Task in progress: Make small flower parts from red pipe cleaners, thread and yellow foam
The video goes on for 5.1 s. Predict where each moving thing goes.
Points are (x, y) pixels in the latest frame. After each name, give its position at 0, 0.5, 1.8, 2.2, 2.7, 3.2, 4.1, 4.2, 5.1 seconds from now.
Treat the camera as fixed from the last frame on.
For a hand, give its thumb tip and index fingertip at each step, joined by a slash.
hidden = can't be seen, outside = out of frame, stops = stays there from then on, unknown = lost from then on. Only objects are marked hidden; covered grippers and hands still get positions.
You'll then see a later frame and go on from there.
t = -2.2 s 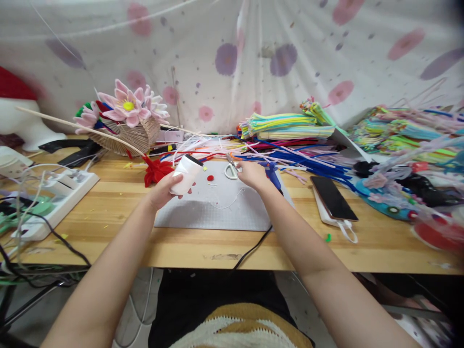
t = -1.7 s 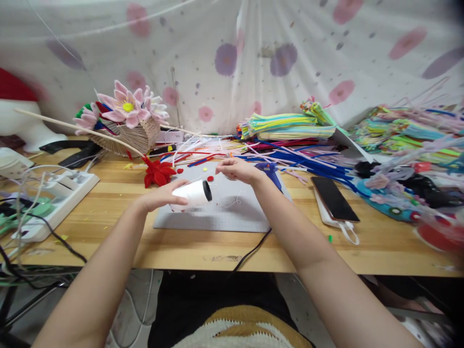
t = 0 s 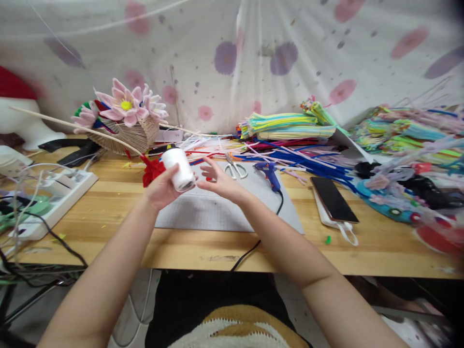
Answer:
white thread spool: (178, 170) (210, 173) (167, 158) (182, 159) (194, 156) (191, 153) (217, 133) (217, 137) (217, 137)
white-handled scissors: (234, 167) hidden (231, 167) (236, 171) (217, 186) (234, 174) stops
left hand: (179, 163)/(191, 165) (184, 176)/(182, 181) (183, 161)/(169, 143) (196, 164)/(184, 149) (205, 171)/(199, 147) (206, 150)/(193, 138) (191, 161)/(193, 168) unknown
right hand: (199, 183)/(200, 160) (208, 165)/(204, 162) (230, 174)/(238, 165) (233, 182)/(237, 172) (215, 199)/(224, 188) (238, 180)/(243, 174) (216, 136)/(221, 132) (217, 143)/(218, 144) (243, 179)/(244, 182)

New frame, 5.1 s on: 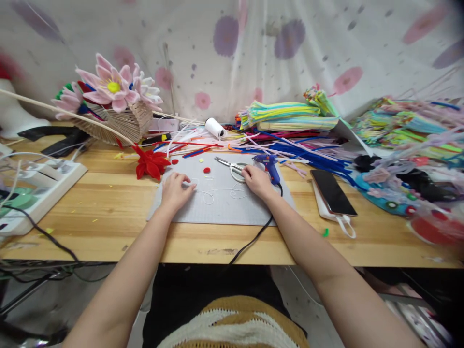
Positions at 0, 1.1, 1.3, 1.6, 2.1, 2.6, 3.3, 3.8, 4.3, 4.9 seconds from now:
left hand: (194, 185)/(190, 183) (180, 173)/(175, 173) (177, 172)/(173, 172) (179, 170)/(175, 171) (222, 181)/(220, 183) (205, 176)/(201, 174) (199, 173)/(198, 174) (208, 184)/(207, 182) (210, 184)/(208, 182) (212, 186)/(205, 183)
right hand: (242, 172)/(242, 174) (240, 178)/(240, 179) (240, 183)/(240, 182) (237, 174)/(238, 174) (225, 181)/(227, 181) (227, 190)/(229, 187) (225, 173)/(228, 174) (213, 181)/(214, 181) (211, 183)/(212, 184) (208, 187)/(211, 190)

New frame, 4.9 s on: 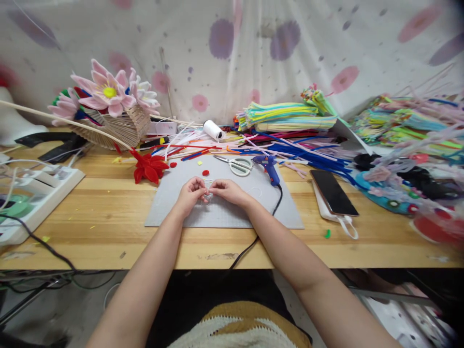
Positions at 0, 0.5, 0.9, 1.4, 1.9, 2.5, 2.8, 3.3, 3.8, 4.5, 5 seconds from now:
bunch of white thread strands: (208, 196) (210, 188) (208, 187) (200, 179) (186, 169) (185, 179) (183, 182) (182, 180) (195, 187) (219, 187) (218, 187)
left hand: (210, 188)/(204, 186) (209, 181)/(210, 178) (206, 178)/(208, 176) (183, 169)/(183, 171) (124, 174)/(125, 174) (119, 185)/(118, 183) (114, 187)/(110, 186) (113, 187)/(111, 186) (148, 168)/(148, 168) (224, 179)/(222, 184) (222, 181)/(221, 184)
right hand: (207, 190)/(210, 193) (212, 178)/(215, 182) (207, 180)/(210, 184) (215, 183)/(212, 174) (251, 168)/(248, 166) (246, 179)/(249, 180) (243, 174)/(247, 175) (245, 166)/(246, 174) (237, 169)/(241, 175) (218, 175)/(221, 179) (213, 176)/(219, 178)

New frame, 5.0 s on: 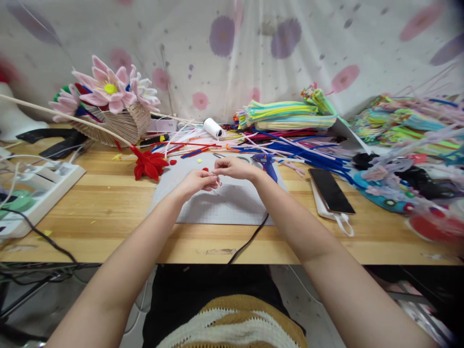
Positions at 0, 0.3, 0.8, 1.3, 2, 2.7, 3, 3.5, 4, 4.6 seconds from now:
bunch of white thread strands: (217, 184) (216, 182) (215, 182) (215, 182) (214, 185) (217, 172) (218, 169) (216, 184) stops
left hand: (221, 178)/(220, 182) (219, 175)/(220, 179) (217, 173)/(215, 180) (217, 173)/(217, 178) (221, 176)/(219, 180) (224, 156)/(224, 162) (216, 159)/(216, 163) (216, 173)/(216, 178) (221, 176)/(219, 185) (220, 175)/(215, 177)
right hand: (212, 173)/(219, 176) (213, 170)/(219, 174) (215, 169)/(216, 176) (216, 165)/(219, 165) (215, 172)/(214, 160) (219, 155)/(227, 148) (223, 159)/(226, 158) (219, 175)/(219, 174) (219, 177)/(218, 165) (217, 176)/(221, 169)

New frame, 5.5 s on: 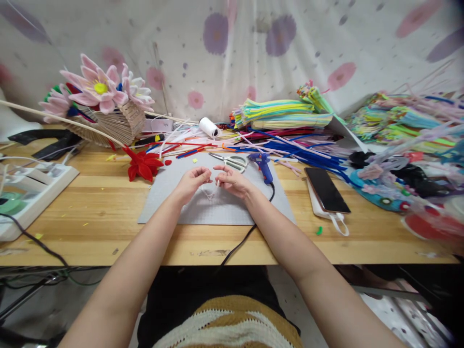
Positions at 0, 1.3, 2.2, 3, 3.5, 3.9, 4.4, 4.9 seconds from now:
bunch of white thread strands: (210, 191) (212, 194) (216, 190) (211, 185) (224, 166) (211, 176) (219, 166) (209, 165)
left hand: (213, 173)/(210, 176) (208, 174)/(210, 173) (180, 183)/(178, 176) (194, 170)/(191, 169) (219, 170)/(218, 177) (186, 189)/(183, 194) (214, 172)/(215, 164) (193, 182)/(194, 185)
right hand: (218, 178)/(214, 169) (217, 182)/(211, 173) (241, 189)/(227, 183) (227, 171)/(225, 161) (235, 152)/(244, 148) (242, 153)/(253, 153) (219, 141)/(231, 140) (229, 136)/(242, 138)

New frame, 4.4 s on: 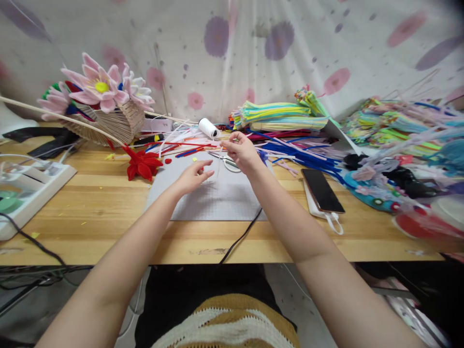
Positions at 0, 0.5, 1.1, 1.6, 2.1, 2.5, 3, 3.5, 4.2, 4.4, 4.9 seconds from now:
bunch of white thread strands: (219, 165) (209, 164) (202, 167) (201, 169) (197, 184) (198, 183) (201, 185) (203, 185) (200, 180) (202, 179) (207, 174)
left hand: (214, 171)/(214, 163) (193, 182)/(194, 184) (179, 180)/(177, 181) (173, 171)/(170, 174) (199, 176)/(194, 176) (200, 178)/(197, 177) (204, 173)/(197, 176) (208, 171)/(212, 176) (207, 169)/(211, 177) (207, 170)/(210, 179) (208, 168)/(207, 177)
right hand: (219, 141)/(231, 140) (229, 136)/(242, 138) (230, 148)/(242, 148) (230, 155)/(240, 153) (199, 177)/(200, 167) (198, 180)/(197, 167) (200, 179)/(203, 166) (205, 169)/(212, 160) (205, 169)/(208, 160) (204, 171)/(208, 159) (210, 169)/(208, 160)

